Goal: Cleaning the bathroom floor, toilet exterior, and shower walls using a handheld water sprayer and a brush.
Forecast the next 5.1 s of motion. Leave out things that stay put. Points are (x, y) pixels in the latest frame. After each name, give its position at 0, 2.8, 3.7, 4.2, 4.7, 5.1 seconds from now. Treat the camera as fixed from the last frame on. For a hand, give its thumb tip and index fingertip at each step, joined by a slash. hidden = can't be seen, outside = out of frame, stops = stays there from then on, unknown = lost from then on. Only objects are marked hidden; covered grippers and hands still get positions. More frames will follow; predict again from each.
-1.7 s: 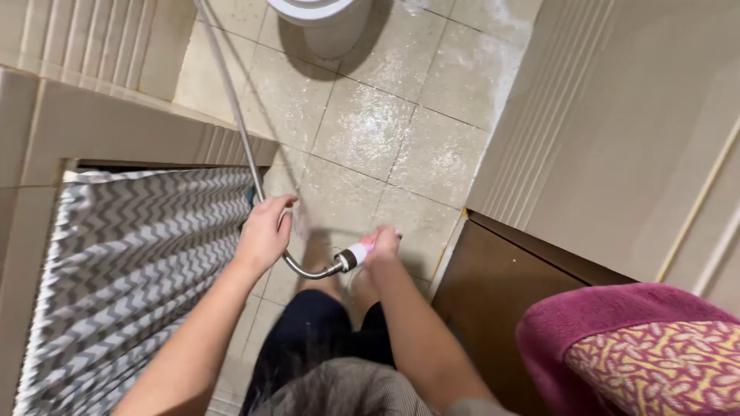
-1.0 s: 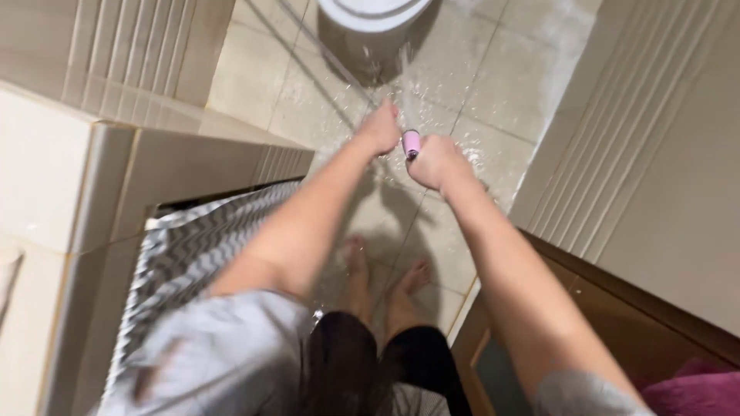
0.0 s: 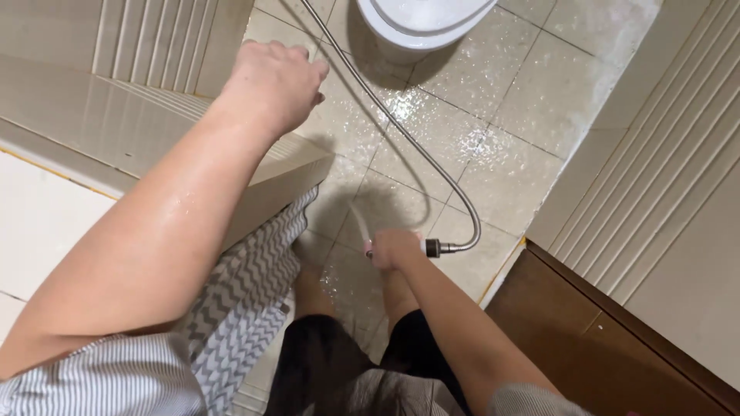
pink and white handheld sprayer with metal hose: (402, 247) (403, 293) (378, 333) (351, 365) (374, 365) (378, 380)
left hand: (322, 98)/(312, 72) (340, 119)/(338, 110) (314, 305)/(329, 283) (293, 366)/(306, 349) (284, 355)/(292, 343) (366, 314)/(375, 317)
right hand: (373, 254)/(381, 253) (375, 312)/(397, 301) (363, 363)/(369, 349) (341, 397)/(346, 382) (362, 395)/(368, 380) (360, 414)/(368, 395)

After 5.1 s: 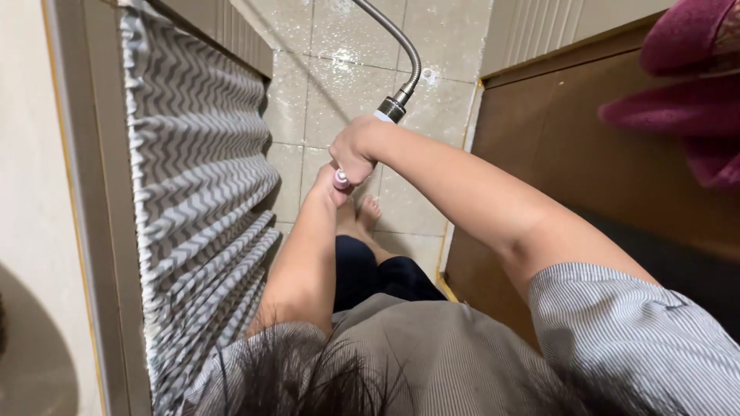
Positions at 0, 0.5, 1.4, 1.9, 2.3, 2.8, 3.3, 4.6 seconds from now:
pink and white handheld sprayer with metal hose: (363, 144) (378, 112) (413, 72) (445, 31) (456, 48) outside outside outside
left hand: (346, 154)/(355, 155) (310, 140)/(316, 132) (306, 135)/(308, 121) (401, 79)/(411, 85) (401, 75)/(400, 90) (373, 20)/(370, 10) outside outside
right hand: (356, 180)/(361, 171) (373, 144)/(378, 143) (407, 103)/(410, 104) (439, 67)/(436, 66) (450, 91)/(452, 78) (475, 12)/(470, 11) (474, 3)/outside outside

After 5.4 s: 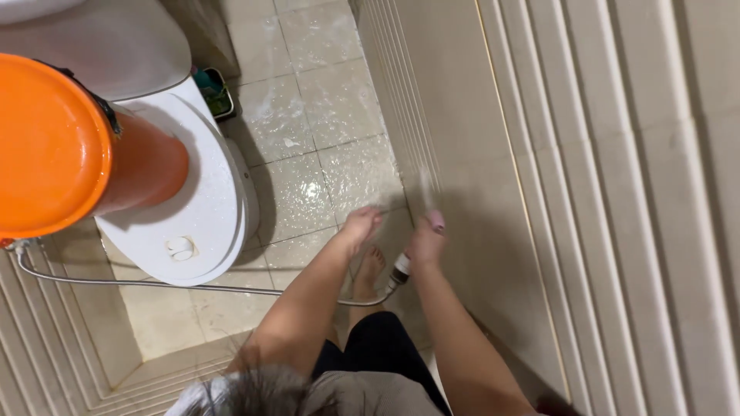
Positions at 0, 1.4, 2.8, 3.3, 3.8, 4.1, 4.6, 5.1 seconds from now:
pink and white handheld sprayer with metal hose: (419, 243) (357, 236) (385, 167) (335, 195) (279, 241) (188, 338) outside outside
left hand: (373, 213)/(381, 210) (304, 204)/(309, 191) (264, 241)/(254, 224) (215, 281)/(208, 263) (169, 307)/(165, 287) (165, 288)/(186, 281) outside outside/(84, 408)
right hand: (420, 219)/(424, 227) (353, 206)/(354, 216) (382, 136)/(381, 147) (330, 161)/(328, 177) (261, 209)/(269, 226) (168, 349)/(173, 344) outside outside

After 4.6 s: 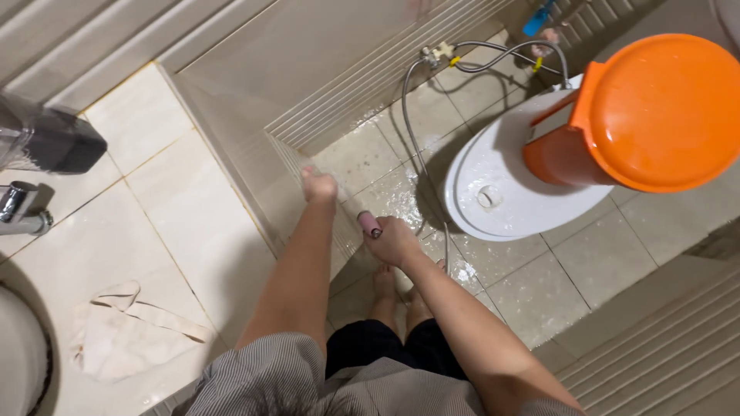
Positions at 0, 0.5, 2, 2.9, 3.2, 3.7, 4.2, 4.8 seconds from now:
pink and white handheld sprayer with metal hose: (379, 240) (360, 195) (465, 117) (420, 227) (425, 267) (450, 271) (475, 249) (457, 224)
left hand: (325, 181)/(312, 169) (321, 162)/(333, 167) (339, 1)/(371, 2) (341, 164)/(339, 161) (324, 163)/(325, 159) (335, 169)/(332, 163) (367, 170)/(363, 162) (407, 194)/(412, 194)
right hand: (365, 242)/(372, 242) (345, 192)/(351, 195) (441, 102)/(444, 113) (406, 227)/(411, 229) (407, 268)/(410, 266) (432, 271)/(435, 268) (456, 234)/(462, 245) (444, 222)/(452, 226)

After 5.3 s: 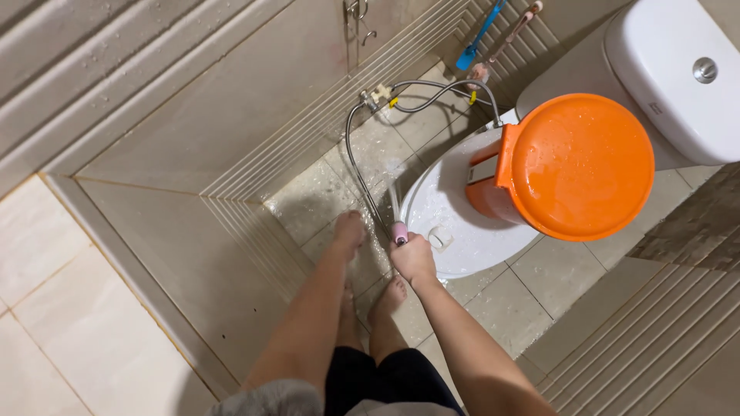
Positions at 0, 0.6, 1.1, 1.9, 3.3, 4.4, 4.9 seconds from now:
pink and white handheld sprayer with metal hose: (402, 243) (383, 202) (400, 177) (406, 172) (378, 264) (398, 287) (352, 240)
left hand: (360, 212)/(365, 217) (322, 220)/(317, 200) (334, 213)/(333, 197) (338, 222)/(339, 208) (349, 223)/(351, 211) (348, 232)/(350, 220) (356, 202)/(362, 214)
right hand: (394, 242)/(399, 245) (374, 197)/(379, 202) (391, 170)/(395, 176) (396, 167)/(401, 174) (370, 262)/(378, 259) (384, 290)/(381, 281) (344, 243)/(348, 241)

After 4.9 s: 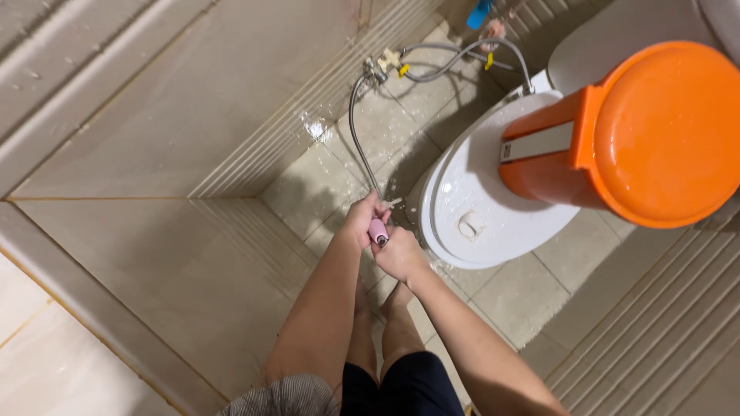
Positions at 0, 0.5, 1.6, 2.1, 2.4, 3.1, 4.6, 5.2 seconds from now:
pink and white handheld sprayer with metal hose: (384, 240) (376, 205) (432, 163) (449, 310) (477, 347) (542, 413) outside outside
left hand: (372, 191)/(379, 204) (339, 210)/(322, 193) (364, 187)/(360, 177) (405, 264)/(402, 272) (417, 290)/(423, 281) (512, 317)/(512, 312) (591, 329)/(594, 324) (588, 312)/(587, 308)
right hand: (375, 245)/(378, 241) (366, 209)/(374, 210) (427, 162)/(431, 166) (461, 280)/(490, 288) (483, 321)/(477, 330) (555, 396)/(550, 401) outside outside

